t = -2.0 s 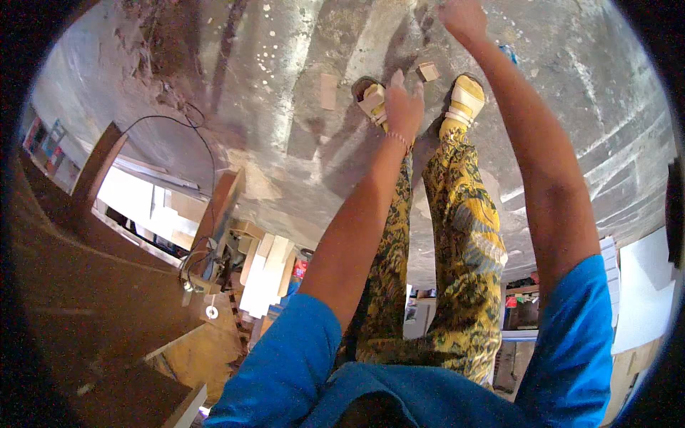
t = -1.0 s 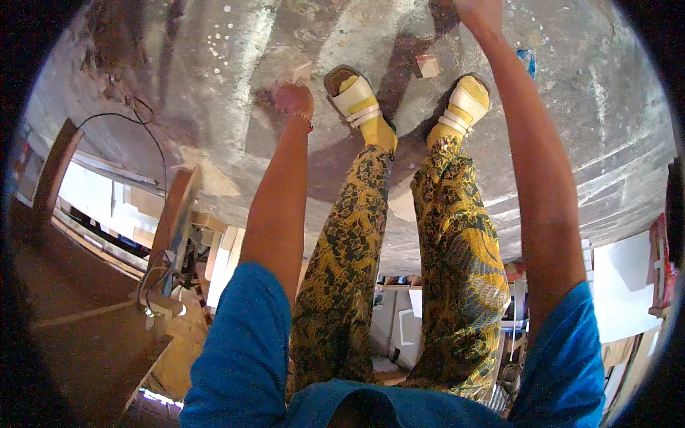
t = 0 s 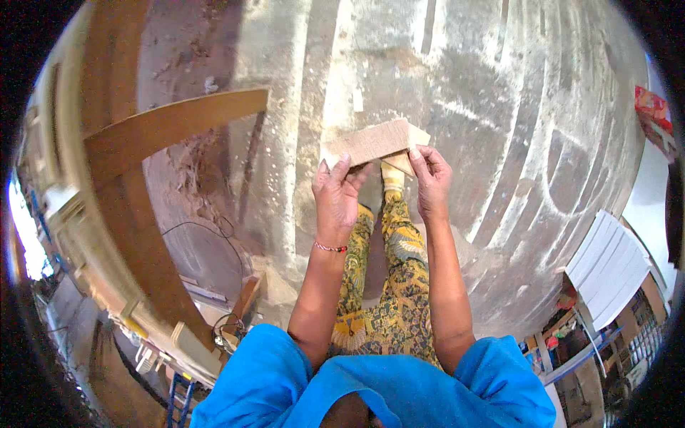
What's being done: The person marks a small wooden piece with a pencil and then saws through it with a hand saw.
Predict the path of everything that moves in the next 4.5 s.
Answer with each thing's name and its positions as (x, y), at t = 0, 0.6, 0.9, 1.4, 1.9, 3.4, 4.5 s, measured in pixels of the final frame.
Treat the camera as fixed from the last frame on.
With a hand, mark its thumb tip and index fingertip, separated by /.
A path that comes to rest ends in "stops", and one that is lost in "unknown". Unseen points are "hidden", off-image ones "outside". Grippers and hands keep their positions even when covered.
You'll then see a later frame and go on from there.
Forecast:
short pale plywood piece: (366, 143) outside outside (246, 387) (224, 416) (157, 385) (163, 371)
long reddish-brown plywood strip: (408, 148) outside (192, 420) (256, 323) (218, 393) (157, 365) (141, 332)
left hand: (342, 159)/(339, 147) (175, 382)/(173, 362) (193, 396)/(189, 385) (262, 361)/(267, 344) (227, 388)/(225, 378) (156, 362)/(156, 356) (157, 352)/(160, 343)
right hand: (410, 154)/(408, 150) (228, 382)/(229, 368) (193, 395)/(196, 391) (259, 314)/(262, 300) (229, 389)/(224, 385) (151, 364)/(155, 362) (139, 336)/(141, 333)

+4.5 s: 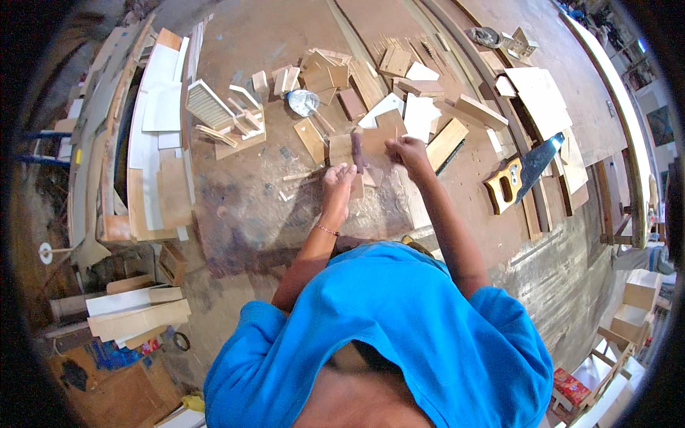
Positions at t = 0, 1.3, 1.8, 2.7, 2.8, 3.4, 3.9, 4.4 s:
short pale plywood piece: (356, 185) hidden hidden (425, 213) stops
long reddish-brown plywood strip: (377, 140) (502, 202) (498, 200) (447, 225) (447, 222) (465, 258) stops
light yellowish wooden plank: (445, 144) (445, 144) (445, 144) (445, 144) (445, 144) (444, 138) (438, 140) (466, 182)
dark pencil: (451, 157) (451, 157) (451, 157) (451, 157) (451, 157) (461, 151) (457, 146) (509, 184)
left hand: (354, 166)/(348, 166) (486, 222)/(486, 216) (505, 228)/(505, 216) (434, 174)/(434, 157) (433, 173)/(432, 154) (417, 165)/(422, 144) (419, 156)/(417, 149) (442, 192)/(442, 190)
right hand: (385, 140)/(388, 146) (523, 233)/(526, 236) (525, 236)/(526, 237) (483, 265)/(485, 261) (484, 264)/(487, 262) (437, 158)/(445, 158) (442, 154)/(447, 153) (494, 181)/(500, 189)

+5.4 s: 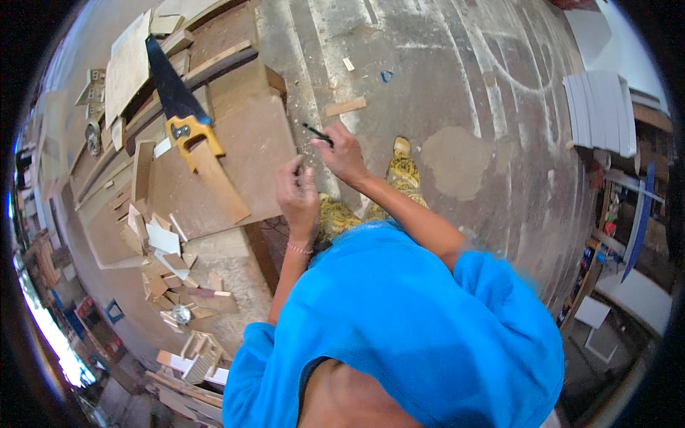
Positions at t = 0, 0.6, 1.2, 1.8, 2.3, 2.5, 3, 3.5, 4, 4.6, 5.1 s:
long reddish-brown plywood strip: (346, 106) (346, 106) (346, 106) (347, 98) (354, 97) (357, 94) (379, 74) (403, 9) (291, 231) (233, 342) (170, 292)
dark pencil: (319, 135) (394, 112) (367, 95) (364, 101) (367, 107) (365, 105) (401, 91) (434, 50) (355, 173) (258, 307) (196, 260)
left hand: (309, 170)/(300, 159) (384, 130)/(378, 130) (357, 114)/(357, 114) (354, 112)/(352, 115) (358, 112)/(353, 112) (359, 108)/(357, 109) (378, 100)/(379, 100) (419, 124)/(417, 112) (350, 227)/(329, 224) (260, 292)/(259, 289) (190, 272)/(195, 269)
right hand: (316, 140)/(325, 134) (385, 126)/(389, 131) (367, 105)/(371, 103) (368, 110)/(370, 106) (367, 116)/(370, 113) (365, 117)/(368, 115) (396, 102)/(396, 105) (420, 65)/(420, 66) (341, 168)/(345, 164) (275, 296)/(258, 275) (217, 257)/(218, 241)

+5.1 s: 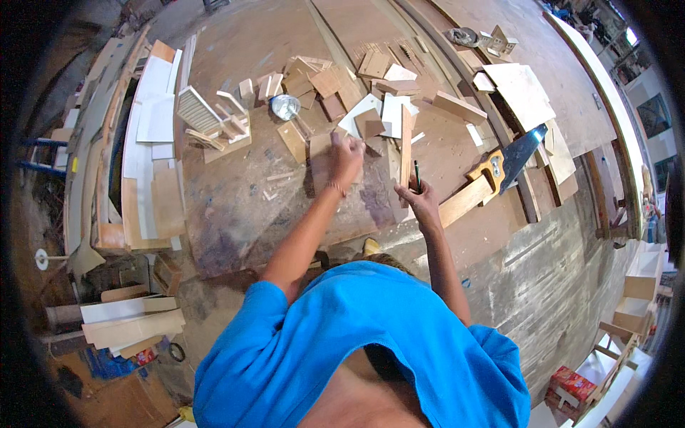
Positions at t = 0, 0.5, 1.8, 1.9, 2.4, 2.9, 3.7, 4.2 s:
long reddish-brown plywood strip: (406, 148) (415, 132) (390, 90) (393, 91) (419, 110) (436, 181) (458, 213) (459, 219)
dark pencil: (417, 179) (428, 162) (411, 135) (414, 135) (430, 141) (440, 199) (486, 245) (494, 238)
white-faced wooden piece: (333, 107) (339, 106) (381, 76) (386, 79) (412, 97) (420, 122) (459, 200) (461, 209)
left hand: (362, 142)/(360, 146) (353, 98)/(336, 97) (370, 84)/(396, 80) (371, 86)/(397, 82) (404, 101)/(396, 86) (415, 120)/(385, 83) (429, 170)/(428, 170) (431, 187)/(430, 182)
right hand: (395, 188)/(401, 186) (409, 172)/(413, 162) (387, 150)/(404, 120) (389, 150)/(406, 121) (426, 155)/(412, 136) (460, 155)/(431, 149) (474, 232)/(475, 234) (477, 236)/(489, 236)

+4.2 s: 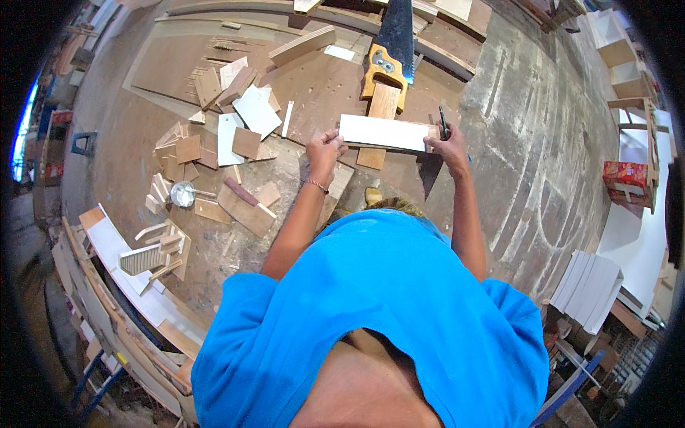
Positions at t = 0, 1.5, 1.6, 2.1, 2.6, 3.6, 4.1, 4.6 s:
long reddish-brown plywood strip: (394, 138) (395, 131) (392, 130) (390, 130) (393, 130) (394, 131) (397, 131) (440, 135)
dark pencil: (443, 125) (439, 118) (426, 122) (417, 121) stops
left hand: (342, 136)/(340, 131) (338, 130)/(333, 125) (341, 130)/(337, 124) (339, 128)/(335, 126) (342, 130)/(338, 125) (338, 130)/(335, 122) (340, 129)/(335, 115) (398, 143)/(405, 125)
right hand: (425, 139)/(438, 127) (425, 134)/(439, 117) (417, 143)/(428, 118) stops

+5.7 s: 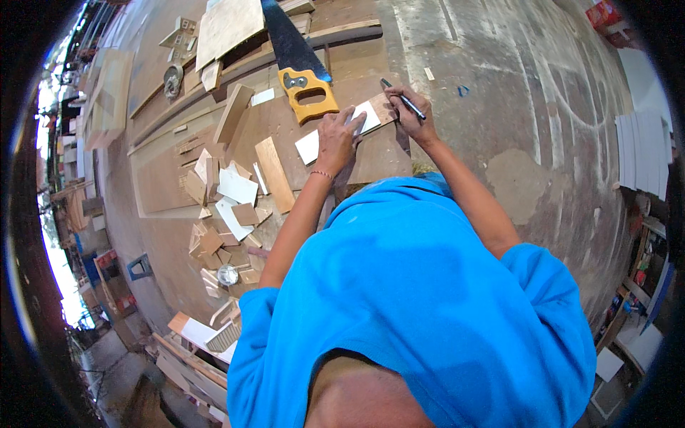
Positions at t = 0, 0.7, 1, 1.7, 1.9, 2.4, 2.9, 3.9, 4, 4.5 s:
dark pencil: (404, 100) (383, 109) (384, 108) (414, 84) (409, 88) (384, 101) (385, 98) (405, 109) (403, 109) (389, 102)
right hand: (390, 100)/(387, 93) (381, 128)/(374, 102) (382, 126)/(373, 101) (400, 85)/(398, 86) (394, 91)/(395, 93) (373, 103)/(376, 102) (375, 105)/(382, 105) (388, 113)/(392, 113) (387, 112)/(391, 113) (375, 104)/(383, 109)

